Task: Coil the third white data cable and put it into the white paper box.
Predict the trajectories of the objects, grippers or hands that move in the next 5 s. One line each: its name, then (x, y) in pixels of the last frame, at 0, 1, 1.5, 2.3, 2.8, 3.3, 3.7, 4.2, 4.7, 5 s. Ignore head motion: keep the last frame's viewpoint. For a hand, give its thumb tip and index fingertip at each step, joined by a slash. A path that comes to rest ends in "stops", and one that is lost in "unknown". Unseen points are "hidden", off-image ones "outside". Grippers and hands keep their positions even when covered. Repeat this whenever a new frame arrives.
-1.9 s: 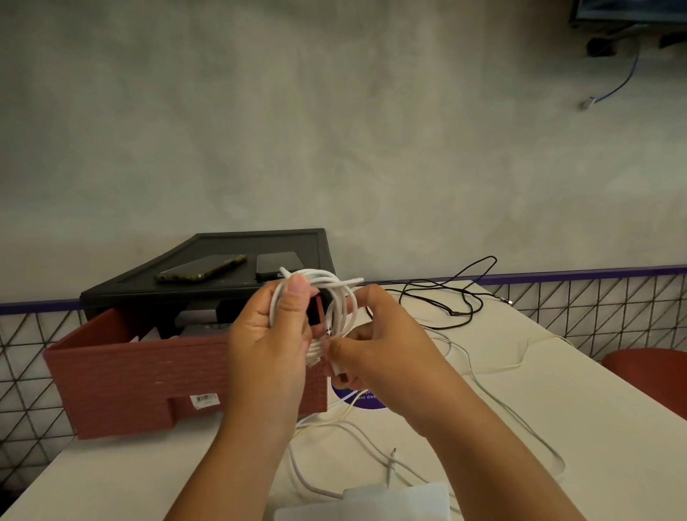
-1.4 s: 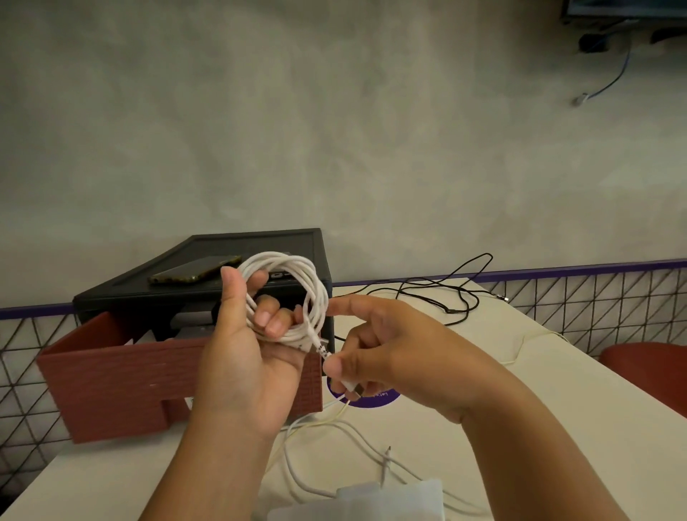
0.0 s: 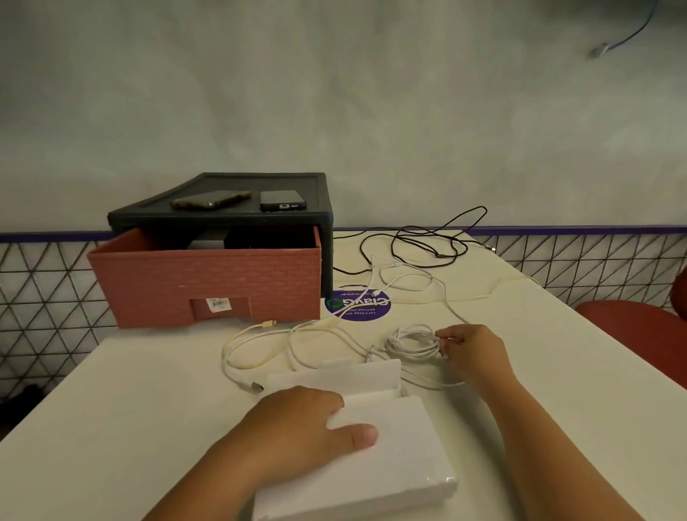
coiled white data cable: (413, 343) (423, 353) (410, 353) (432, 293) (274, 434) (275, 454) (253, 454) hidden hidden hidden
white paper box: (360, 446) (336, 451) (314, 426) (314, 421) (340, 498) (345, 504) (334, 516) (336, 508) (340, 496) (327, 478)
left hand: (378, 427)/(334, 426) (308, 413)/(292, 403) (287, 434)/(244, 357) (293, 434)/(230, 349) outside/(260, 380) outside/(264, 382) outside/(264, 386) outside/(275, 390) (306, 483)/(278, 400) (291, 477)/(252, 380)
right hand: (443, 344)/(432, 335) (352, 392)/(380, 412) (413, 336)/(410, 330) (432, 314)/(440, 311) (307, 433)/(291, 433) (324, 432)/(334, 461) (302, 435)/(254, 452) (272, 465)/(226, 440) (261, 467)/(229, 450) (382, 416)/(388, 346)

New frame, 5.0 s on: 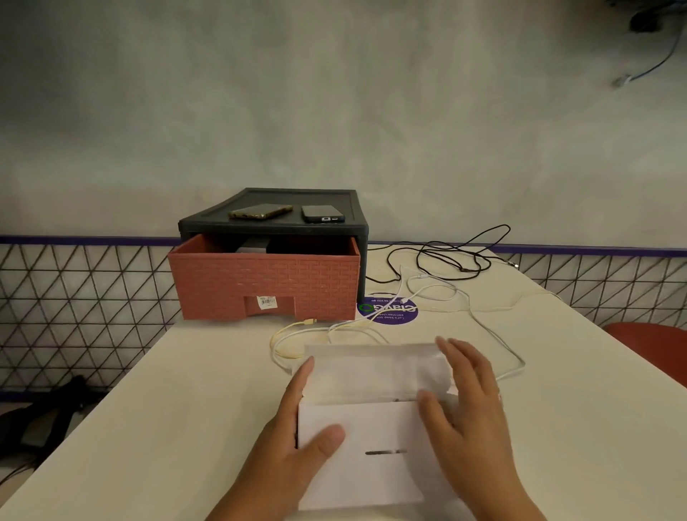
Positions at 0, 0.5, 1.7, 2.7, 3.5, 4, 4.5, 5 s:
white paper box: (376, 435) (375, 429) (363, 420) (357, 418) (390, 429) (424, 421) (432, 415) (426, 391)
left hand: (346, 433)/(312, 357) (327, 414)/(320, 367) (324, 387)/(331, 368) (324, 389)/(327, 364) (371, 434)/(351, 405) (424, 397)/(384, 349) (432, 422)/(442, 396) (443, 419)/(455, 393)
right hand: (421, 390)/(425, 335) (434, 413)/(432, 360) (391, 399)/(408, 362) (379, 394)/(394, 374) (423, 449)/(462, 417) (459, 512)/(467, 430) (448, 503)/(445, 397) (436, 463)/(437, 375)

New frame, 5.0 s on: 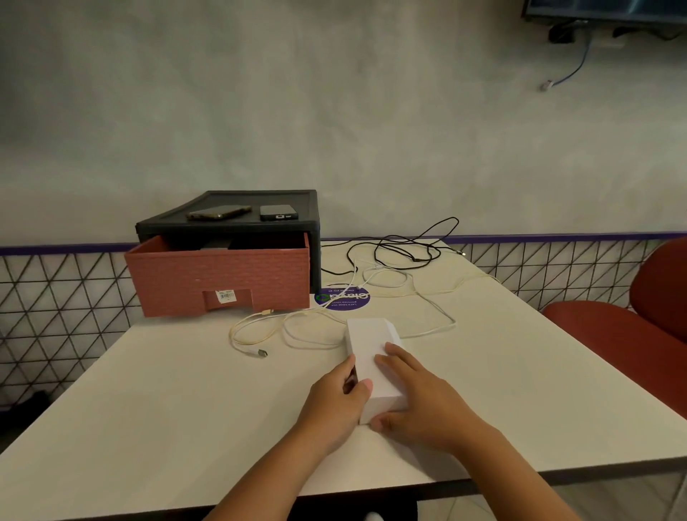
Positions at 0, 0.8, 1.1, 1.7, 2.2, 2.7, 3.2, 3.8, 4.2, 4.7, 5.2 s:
white paper box: (376, 367) (390, 371) (390, 371) (390, 371) (390, 371) (390, 371) (390, 371) (403, 385) (396, 400) (391, 381) (268, 280)
red plastic drawer: (221, 277) (221, 277) (221, 277) (228, 278) (211, 295) (188, 338) (169, 350) (161, 348) stops
left hand: (372, 379)/(381, 356) (277, 310)/(279, 298) (239, 284)/(236, 274) (222, 272)/(229, 284) (199, 286)/(211, 289) (165, 342)/(182, 337) (155, 354)/(162, 361) (236, 383)/(206, 393) (388, 454)/(361, 389) (395, 442)/(380, 368) (260, 245)/(259, 253)
right hand: (368, 417)/(373, 345) (366, 339)/(372, 298) (324, 284)/(327, 260) (312, 228)/(312, 213) (313, 229)/(311, 217) (312, 228)/(311, 217) (307, 233)/(311, 215) (350, 332)/(353, 319) (380, 336)/(385, 331) (404, 324)/(404, 316) (277, 249)/(299, 235)

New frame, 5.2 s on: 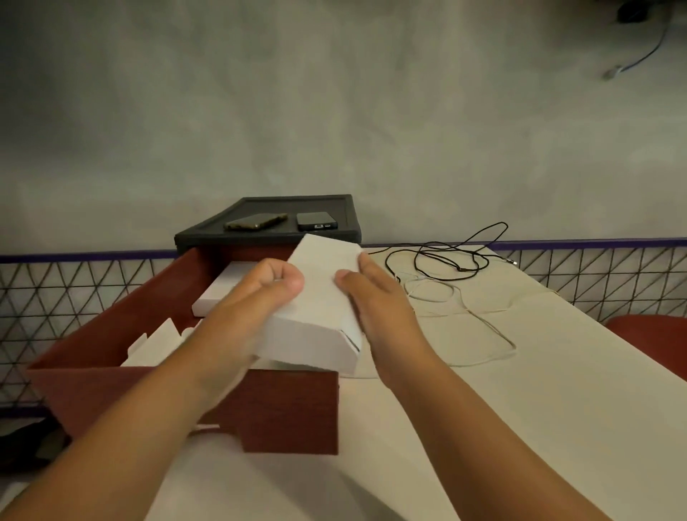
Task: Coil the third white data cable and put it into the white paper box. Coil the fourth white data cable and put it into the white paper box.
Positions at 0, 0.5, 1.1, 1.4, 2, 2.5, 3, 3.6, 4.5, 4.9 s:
white paper box: (315, 306) (293, 329) (317, 301) (319, 295) (321, 288) (322, 253) stops
red plastic drawer: (193, 381) (193, 381) (193, 381) (193, 381) (193, 381) (193, 381) (216, 353) (252, 302) (262, 282) (262, 282)
yellowed cream cable: (429, 316) (429, 316) (429, 316) (429, 316) (429, 316) (429, 316) (429, 316) (429, 316) (417, 326) (406, 322)
left hand: (311, 273)/(310, 282) (305, 327)/(303, 306) (305, 314)/(313, 282) (302, 300)/(317, 283) (303, 305)/(312, 290) (296, 313)/(303, 323) (278, 357)/(273, 361) (302, 290)/(306, 292) (346, 314)/(339, 290) (297, 336)/(303, 345)
right hand: (326, 272)/(345, 251) (311, 308)/(294, 294) (326, 325)/(320, 287) (324, 325)/(323, 280) (324, 325)/(315, 285) (357, 311)/(360, 290) (360, 355)/(369, 327) (344, 366)/(357, 331) (352, 338)/(353, 338) (372, 312)/(373, 319)

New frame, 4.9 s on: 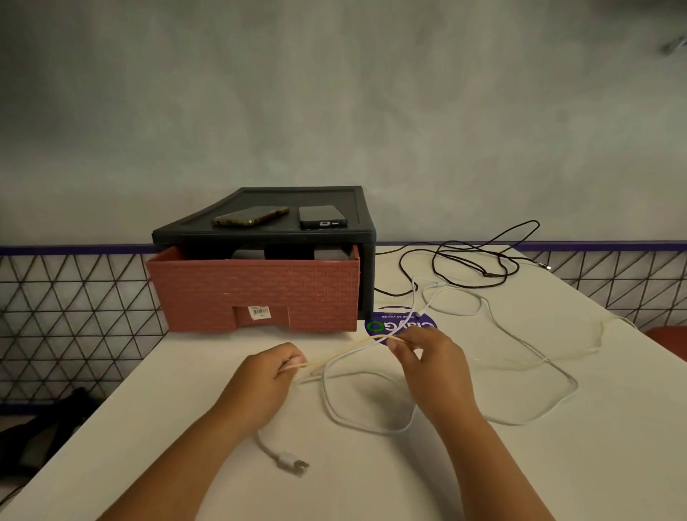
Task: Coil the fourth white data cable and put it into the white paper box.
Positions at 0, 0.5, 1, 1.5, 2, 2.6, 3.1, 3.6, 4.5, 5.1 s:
long white data cable: (558, 402) (471, 387) (478, 385) (473, 375) (491, 393) (539, 445) (573, 468) (557, 454) (340, 375) (334, 388)
yellowed cream cable: (429, 344) (437, 353) (433, 359) (389, 377) (424, 363) (413, 343) (408, 352) (416, 356) stops
grey-white cable with jack plug: (335, 360) (335, 360) (335, 360) (335, 360) (312, 349) (291, 339) (272, 335) (266, 333) stops
left hand: (295, 360)/(303, 375) (234, 358)/(241, 366) (241, 361)/(244, 360) (220, 315)/(247, 341) (312, 420)/(304, 419) (277, 362)/(274, 373) (307, 389)/(308, 363) (267, 329)/(278, 348) (329, 377)/(334, 346) (326, 365)/(330, 376)
right hand: (390, 334)/(390, 342) (388, 399)/(385, 349) (406, 402)/(392, 403) (395, 426)/(393, 402) (386, 411)/(383, 414) (364, 435)/(367, 410) (421, 377)/(407, 376) (395, 350)/(400, 367) (329, 385)/(331, 383) (321, 388)/(329, 395)

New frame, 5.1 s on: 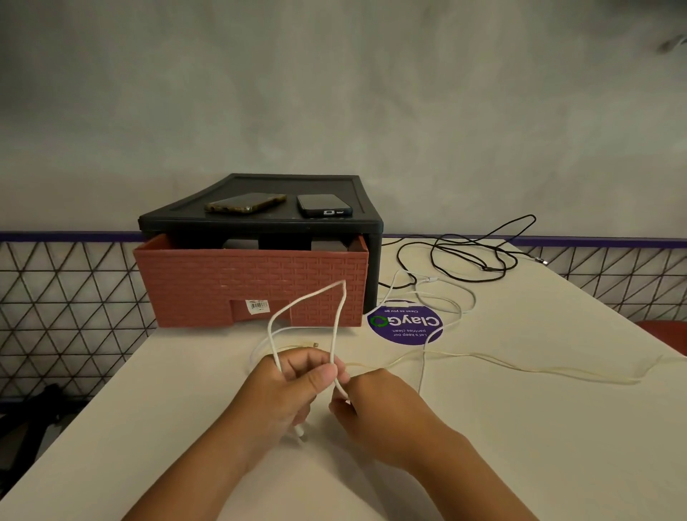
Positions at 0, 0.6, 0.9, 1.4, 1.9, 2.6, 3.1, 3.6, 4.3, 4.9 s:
long white data cable: (339, 387) (238, 388) (225, 417) (224, 450) (235, 438) (301, 455) (324, 435) (324, 433) (365, 416) (392, 413)
yellowed cream cable: (456, 354) (440, 362) (432, 360) (431, 404) (435, 391) (430, 420) (444, 353) (469, 355) (492, 347) (484, 351)
left hand: (340, 365)/(346, 377) (140, 302)/(141, 319) (155, 302)/(156, 321) (191, 303)/(191, 321) (198, 304)/(200, 323) (294, 336)/(300, 360) (379, 371)/(378, 379) (356, 370)/(371, 369) (305, 302)/(335, 320) (326, 307)/(336, 323)
right hand: (331, 388)/(338, 395) (462, 342)/(457, 347) (430, 340)/(432, 365) (408, 373)/(431, 376) (443, 356)/(463, 343) (401, 381)/(367, 365) (364, 381)/(354, 379) (395, 399)/(371, 401) (486, 315)/(472, 302) (523, 314)/(509, 289)

